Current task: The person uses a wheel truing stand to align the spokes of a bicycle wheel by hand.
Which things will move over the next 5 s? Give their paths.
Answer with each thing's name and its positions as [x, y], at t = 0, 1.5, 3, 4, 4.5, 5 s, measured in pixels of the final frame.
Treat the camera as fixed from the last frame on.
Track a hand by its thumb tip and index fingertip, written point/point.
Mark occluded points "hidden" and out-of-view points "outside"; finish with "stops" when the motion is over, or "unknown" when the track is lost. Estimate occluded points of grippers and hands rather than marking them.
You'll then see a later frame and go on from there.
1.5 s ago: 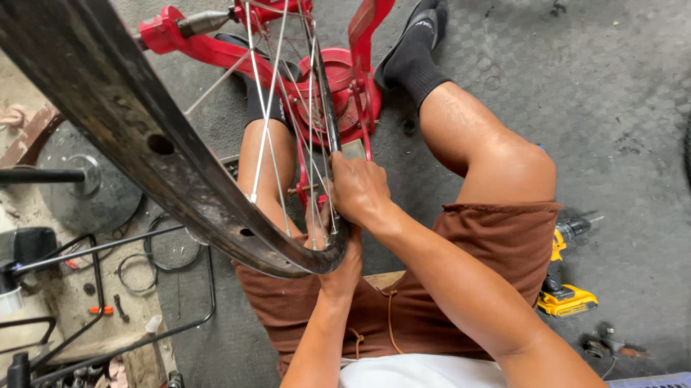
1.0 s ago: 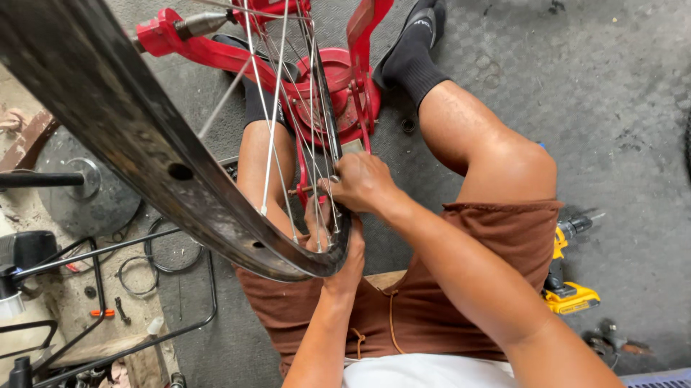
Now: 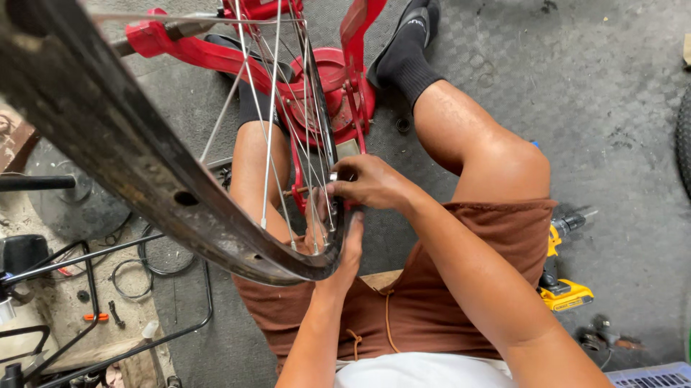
black bicycle wheel with red hub: [248, 124] [393, 85] [357, 104] [330, 115] [265, 123] [308, 119]
small round silver spoke wrench: [334, 178] [410, 165] [415, 155] [400, 158] stops
left hand: [357, 215]/[322, 190] [373, 228]/[345, 197] [356, 246]/[324, 232] [349, 236]/[328, 213] [363, 219]/[336, 200] [367, 240]/[333, 226]
right hand: [332, 189]/[334, 177] [407, 169]/[404, 164] [404, 159]/[408, 149] [392, 165]/[393, 155] [386, 166]/[388, 156] [392, 166]/[393, 156]

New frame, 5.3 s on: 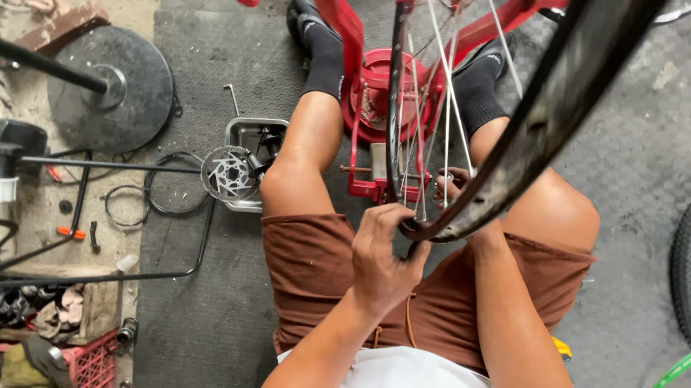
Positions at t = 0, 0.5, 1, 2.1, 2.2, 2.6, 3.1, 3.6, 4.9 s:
small round silver spoke wrench: [447, 178] [448, 179] [445, 185] [421, 177] [413, 175] [409, 177] [437, 176] [438, 183] [423, 179]
left hand: [427, 236]/[408, 214] [401, 231]/[384, 197] [410, 238]/[388, 213] [405, 231]/[386, 209] [406, 230]/[388, 210] [408, 230]/[389, 209] [397, 209]/[377, 186] [412, 215]/[383, 191] [407, 209]/[385, 192]
right hand: [440, 181]/[445, 174] [441, 176]/[442, 170] [436, 178]/[437, 174] [409, 184]/[414, 166] [408, 186]/[409, 169] [406, 185]/[408, 172] [435, 181]/[438, 172] [435, 191]/[437, 184] [426, 176]/[423, 167]

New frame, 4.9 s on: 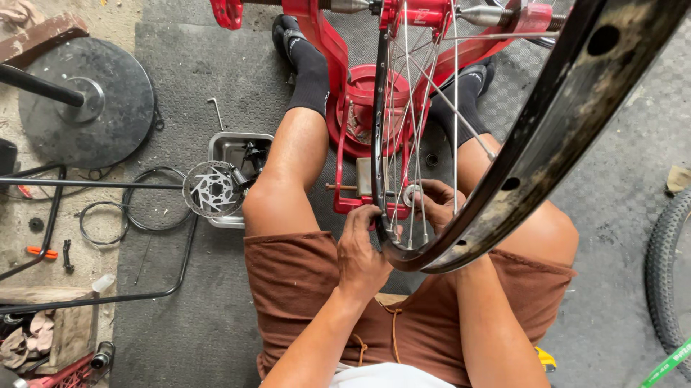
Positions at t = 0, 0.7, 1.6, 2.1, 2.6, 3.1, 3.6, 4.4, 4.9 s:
black bicycle wheel with red hub: [464, 121] [462, 123] [461, 125] [462, 125] [462, 126] [462, 124] [212, 167] [267, 117] [298, 90]
small round silver spoke wrench: [412, 195] [406, 189] [393, 191] [391, 194] [392, 192] [386, 190] [241, 253] [353, 182] [348, 161]
left hand: [399, 227]/[378, 209] [398, 221]/[376, 195] [397, 222]/[375, 192] [400, 222]/[377, 190] [398, 223]/[375, 190] [396, 227]/[374, 197] [413, 230]/[394, 202] unknown
right hand: [416, 193]/[412, 184] [415, 189]/[411, 179] [399, 192]/[396, 183] [405, 189]/[396, 185] [399, 197]/[395, 180] [387, 191]/[384, 180] [247, 264]/[248, 240] [368, 193]/[353, 169] [361, 178]/[351, 165]

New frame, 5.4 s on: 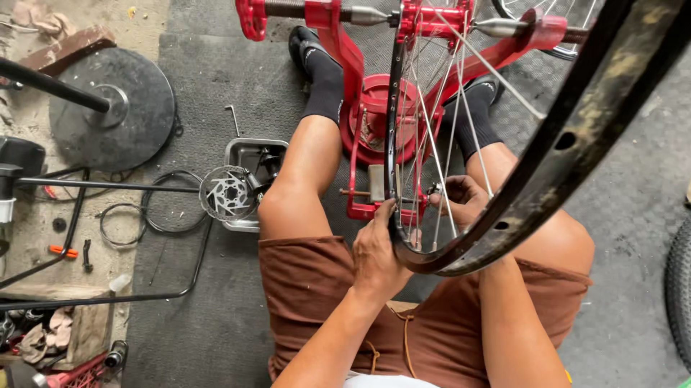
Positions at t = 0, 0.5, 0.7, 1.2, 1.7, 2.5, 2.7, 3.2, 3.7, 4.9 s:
black bicycle wheel with red hub: [475, 124] [488, 130] [485, 132] [487, 136] stops
small round silver spoke wrench: [435, 191] [436, 189] [426, 194] [409, 191] [400, 196] [408, 192] [403, 196] [403, 181] [433, 179] [440, 184]
left hand: [418, 232]/[390, 198] [422, 227]/[398, 190] [416, 226]/[395, 192] [411, 225]/[390, 195] [413, 234]/[386, 191] [405, 230]/[384, 187] [413, 233]/[386, 188] [425, 235]/[395, 200] [421, 227]/[387, 188] [434, 264]/[398, 220]
right hand: [433, 196]/[442, 184] [434, 199]/[437, 185] [424, 203]/[425, 187] [401, 195]/[413, 186] [407, 196]/[403, 188] [407, 203]/[404, 190] [403, 200]/[396, 191] [403, 181]/[399, 179] [427, 185]/[435, 184] [434, 190]/[444, 178]

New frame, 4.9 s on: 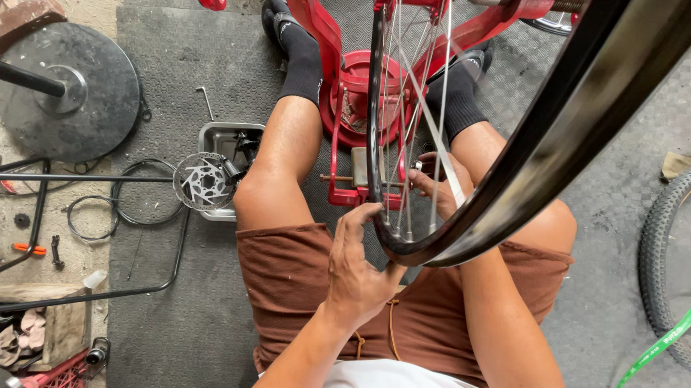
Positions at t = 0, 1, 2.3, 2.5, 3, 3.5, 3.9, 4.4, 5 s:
black bicycle wheel with red hub: [464, 116] [464, 115] [449, 110] [443, 115] [447, 120] [459, 121] [458, 123] [461, 120] [466, 116]
small round silver spoke wrench: [417, 166] [416, 166] [418, 169] [416, 172] [387, 174] [380, 179] [376, 180] [380, 178] [404, 161]
left hand: [412, 247]/[375, 204] [390, 232]/[372, 200] [401, 221]/[370, 185] [400, 213]/[365, 177] [397, 205]/[369, 184] [395, 210]/[362, 182] [391, 212]/[359, 174] [396, 209]/[374, 182] [398, 212]/[370, 175]
right hand: [411, 172]/[421, 160] [409, 173]/[418, 162] [413, 177]/[424, 164] [411, 178]/[418, 164] [385, 181]/[383, 165] [386, 185]/[374, 171] [385, 189]/[373, 177] [382, 183]/[369, 177] [398, 171]/[405, 162]

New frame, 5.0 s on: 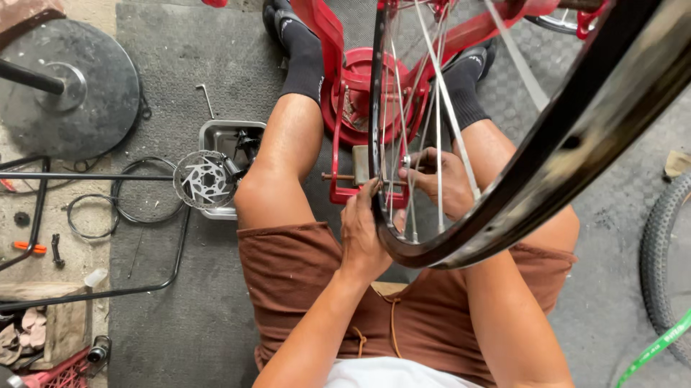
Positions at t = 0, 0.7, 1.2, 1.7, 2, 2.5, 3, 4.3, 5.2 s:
black bicycle wheel with red hub: [470, 116] [460, 118] [456, 118] [456, 117] [460, 116] [463, 118] [451, 120] [457, 114] [456, 116]
small round silver spoke wrench: [406, 162] [380, 173] [376, 178] [373, 158] [394, 171] [383, 176] [376, 183] [393, 170] [381, 176]
right hand: [400, 172]/[407, 162] [375, 182]/[383, 169] [384, 184]/[377, 172] [384, 166]/[386, 160] [387, 180]/[397, 165] [382, 185]/[380, 168] [388, 183]/[386, 169] [385, 179]/[387, 162] [381, 174]/[381, 173]

